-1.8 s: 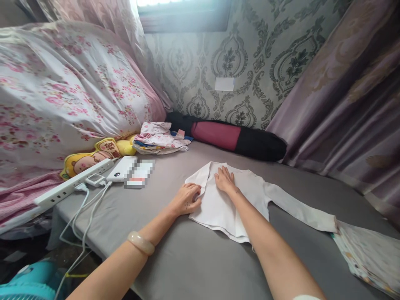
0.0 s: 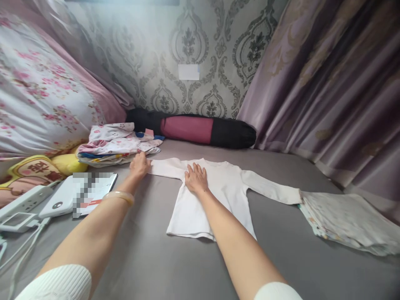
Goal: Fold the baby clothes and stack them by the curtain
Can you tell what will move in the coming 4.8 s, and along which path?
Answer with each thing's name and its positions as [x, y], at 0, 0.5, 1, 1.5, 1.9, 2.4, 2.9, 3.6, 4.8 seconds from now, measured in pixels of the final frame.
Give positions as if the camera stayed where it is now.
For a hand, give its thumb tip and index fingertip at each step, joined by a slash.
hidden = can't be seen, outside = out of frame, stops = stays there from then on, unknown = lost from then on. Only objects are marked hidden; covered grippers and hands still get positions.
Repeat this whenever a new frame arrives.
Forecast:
left hand: [151, 160]/[145, 155] [172, 186]/[169, 189] [185, 212]/[175, 214] [189, 221]/[173, 230] [188, 224]/[172, 232] [178, 221]/[166, 227] [183, 205]/[174, 204] [187, 184]/[185, 178] [214, 197]/[210, 188]
right hand: [187, 172]/[188, 165] [192, 175]/[195, 167] [229, 207]/[225, 192] [250, 229]/[253, 238] [250, 235]/[259, 243] [257, 241]/[255, 236] [249, 220]/[250, 221] [247, 195]/[240, 191] [217, 188]/[217, 180]

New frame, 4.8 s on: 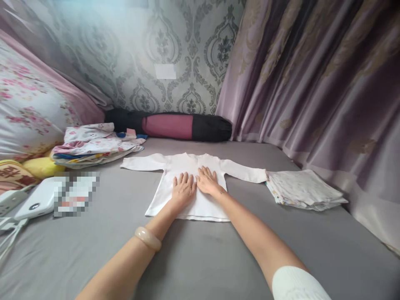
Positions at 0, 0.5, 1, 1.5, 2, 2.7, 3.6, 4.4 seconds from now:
left hand: [195, 183]/[192, 176] [195, 184]/[190, 175] [195, 184]/[190, 175] [195, 184]/[190, 176] [195, 184]/[190, 176] [196, 181]/[191, 179] [221, 170]/[221, 164] [225, 173]/[221, 160]
right hand: [197, 176]/[198, 169] [199, 162]/[202, 157] [205, 170]/[203, 166] [237, 164]/[233, 163] [254, 168]/[253, 165] [259, 171]/[257, 169] [260, 168]/[258, 168] [249, 149]/[241, 150]

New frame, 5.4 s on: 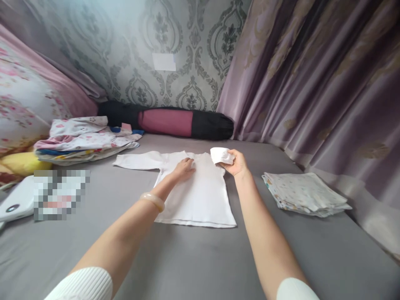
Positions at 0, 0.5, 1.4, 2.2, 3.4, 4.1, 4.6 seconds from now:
left hand: [194, 170]/[195, 162] [188, 175]/[191, 168] [188, 175]/[190, 165] [186, 173]/[187, 167] [187, 172]/[186, 162] [185, 176]/[182, 167] [184, 187]/[177, 177]
right hand: [225, 152]/[221, 149] [211, 156]/[210, 154] [185, 159]/[184, 156] [206, 167]/[210, 161] [210, 168]/[214, 161] [196, 167]/[196, 160] [179, 162]/[182, 156]

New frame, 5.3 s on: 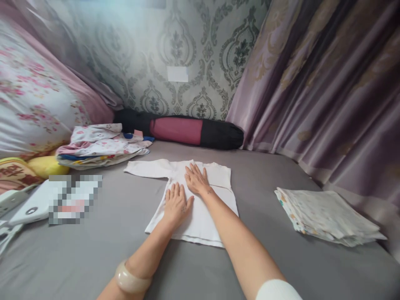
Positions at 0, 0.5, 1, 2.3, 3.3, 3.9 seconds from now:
left hand: [191, 197]/[182, 186] [191, 197]/[183, 187] [149, 176]/[148, 174] [131, 152]/[129, 154] [166, 156]/[162, 160] [179, 157]/[185, 160]
right hand: [186, 175]/[186, 167] [188, 175]/[188, 168] [175, 176]/[176, 170] [172, 172]/[174, 166] [192, 162]/[189, 161] [212, 164]/[199, 164]

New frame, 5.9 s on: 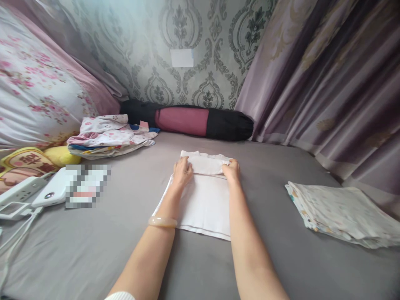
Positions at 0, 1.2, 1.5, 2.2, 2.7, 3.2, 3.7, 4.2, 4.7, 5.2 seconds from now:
left hand: [190, 166]/[191, 158] [202, 166]/[200, 162] [202, 164]/[196, 159] [196, 161]/[193, 155] [196, 161]/[193, 156] [197, 162]/[194, 156] [197, 163]/[197, 155] [204, 169]/[205, 162] [201, 184]/[205, 175] [196, 240]/[200, 228]
right hand: [224, 166]/[226, 159] [206, 166]/[210, 160] [209, 166]/[215, 160] [213, 163]/[222, 163] [219, 164]/[222, 161] [218, 164]/[227, 157] [218, 163]/[223, 157] [207, 170]/[206, 162] [207, 186]/[207, 175] [214, 242]/[206, 228]

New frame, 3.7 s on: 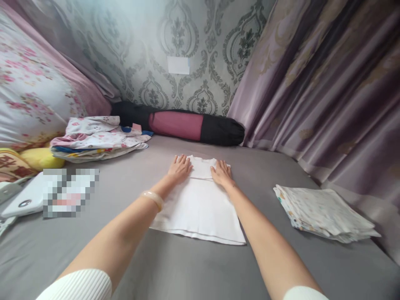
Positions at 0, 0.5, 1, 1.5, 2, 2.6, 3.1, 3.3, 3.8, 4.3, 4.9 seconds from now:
white long-sleeved baby shirt: [200, 196] [200, 196] [200, 196] [200, 196] [198, 193] [199, 189] stops
left hand: [192, 167]/[191, 159] [198, 173]/[199, 166] [195, 188]/[199, 179] [192, 245]/[195, 232] [190, 224]/[186, 228] [162, 206]/[158, 210] [166, 199]/[160, 204] [166, 198]/[158, 205] [174, 210]/[180, 194] [191, 232]/[199, 211] [181, 205]/[181, 201]
right hand: [212, 167]/[216, 161] [201, 174]/[201, 166] [202, 190]/[202, 178] [209, 246]/[201, 232] [214, 238]/[208, 233] [234, 215]/[237, 224] [234, 211]/[242, 222] [236, 210]/[243, 223] [231, 214]/[232, 205] [199, 235]/[197, 211] [200, 234]/[197, 212]

